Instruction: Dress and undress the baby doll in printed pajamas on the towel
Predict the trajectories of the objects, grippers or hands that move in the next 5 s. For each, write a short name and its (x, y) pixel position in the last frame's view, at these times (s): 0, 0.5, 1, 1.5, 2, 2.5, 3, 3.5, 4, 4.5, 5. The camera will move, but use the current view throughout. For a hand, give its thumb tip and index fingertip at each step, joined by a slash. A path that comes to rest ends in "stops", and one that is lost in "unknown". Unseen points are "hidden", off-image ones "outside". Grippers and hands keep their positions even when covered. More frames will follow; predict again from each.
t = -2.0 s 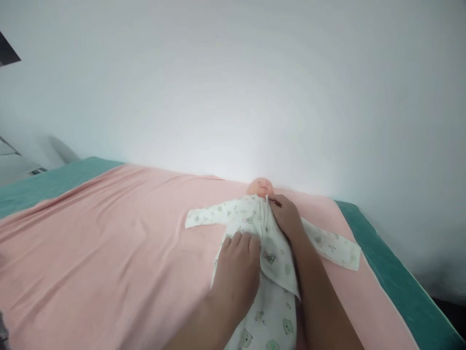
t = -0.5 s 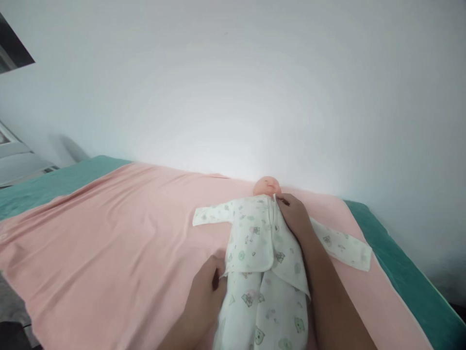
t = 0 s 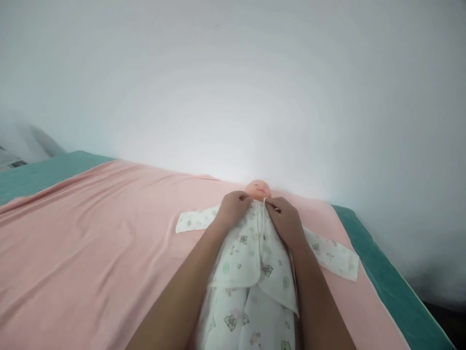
left hand: (249, 200)/(251, 204) (257, 197)/(259, 201) (261, 198)/(259, 199) (255, 204)/(259, 197) (254, 202)/(256, 212) (253, 201)/(255, 207) (251, 202)/(254, 210) (248, 215)/(255, 215) (253, 216)/(257, 216) (251, 217)/(256, 219) (251, 215)/(254, 211)
right hand: (267, 203)/(261, 202) (265, 201)/(260, 200) (260, 204)/(259, 203) (261, 206)/(260, 203) (268, 207)/(260, 206) (266, 209)/(256, 212) (266, 207)/(257, 206) (257, 220)/(259, 223) (259, 218)/(258, 219) (255, 221)/(254, 217) (253, 221)/(253, 214)

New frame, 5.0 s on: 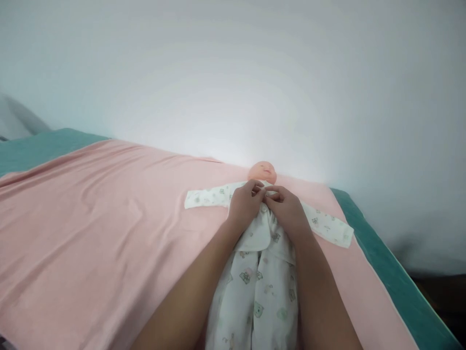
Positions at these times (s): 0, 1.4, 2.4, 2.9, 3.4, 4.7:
white printed pajama top: (262, 220) (265, 217) (265, 211) (268, 220) (263, 210) (264, 214)
left hand: (262, 191)/(265, 187) (266, 213)/(268, 215) (266, 215)/(265, 212) (269, 215)/(270, 210) stops
right hand: (265, 196)/(263, 190) (271, 218)/(269, 214) (264, 223)/(265, 210) (275, 214)/(273, 206) (262, 182)/(264, 188) (268, 184)/(263, 182)

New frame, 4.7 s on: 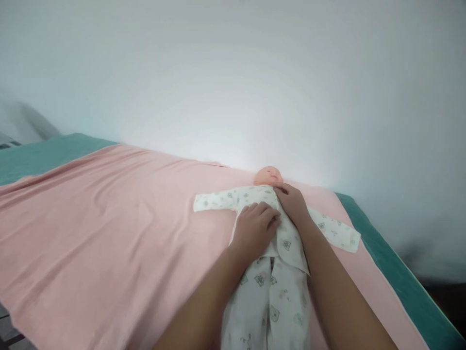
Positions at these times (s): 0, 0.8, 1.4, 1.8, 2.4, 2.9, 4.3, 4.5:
left hand: (278, 218)/(279, 217) (279, 219)/(279, 216) (278, 218)/(279, 214) (271, 206)/(275, 199) (273, 191)/(278, 189) (272, 191)/(277, 191) (271, 202)/(277, 199) (271, 205)/(277, 197)
right hand: (276, 189)/(270, 186) (278, 190)/(267, 186) (281, 192)/(273, 190) (280, 191)/(271, 188) (279, 192)/(271, 187) (280, 191)/(271, 187) (281, 206)/(274, 198) (285, 207)/(277, 201)

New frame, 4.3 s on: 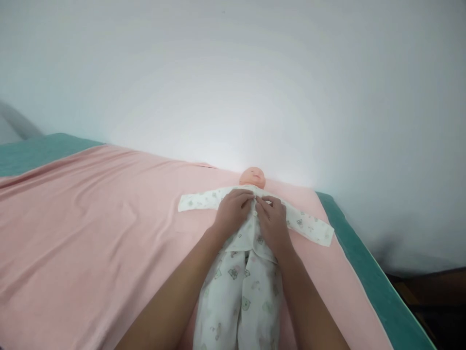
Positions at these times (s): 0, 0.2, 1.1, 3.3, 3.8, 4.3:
left hand: (250, 200)/(256, 197) (250, 203)/(256, 195) (246, 217)/(256, 214) (181, 197)/(177, 191) (208, 217)/(208, 211) unknown
right hand: (258, 204)/(254, 197) (261, 204)/(255, 199) (261, 227)/(254, 222) (336, 230)/(333, 221) (293, 233)/(292, 229) (286, 218)/(290, 217)

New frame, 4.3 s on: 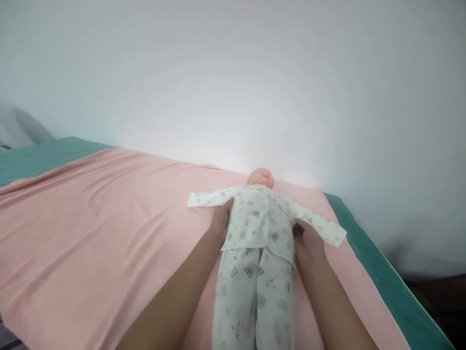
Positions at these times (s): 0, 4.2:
right hand: (296, 218)/(300, 218) outside

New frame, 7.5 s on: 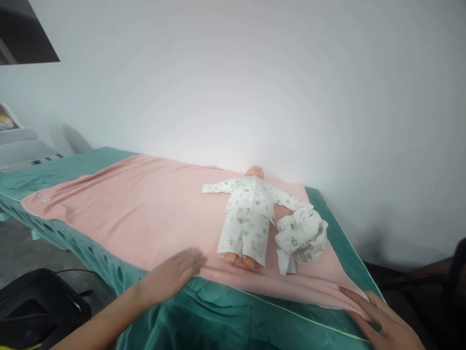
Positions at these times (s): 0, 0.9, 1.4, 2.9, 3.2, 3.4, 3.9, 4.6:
left hand: (193, 271)/(206, 264) (192, 262)/(194, 263) (195, 270)/(201, 259) (254, 332)/(269, 307) (244, 273)/(258, 258) (242, 192)/(248, 184) (256, 177)/(256, 176) (256, 177)/(259, 178)
right hand: (349, 306)/(340, 289) (350, 303)/(337, 286) (348, 313)/(332, 295) (323, 337)/(316, 301) (297, 268)/(294, 240) (270, 197)/(271, 184) (258, 177)/(256, 177) (258, 178)/(257, 179)

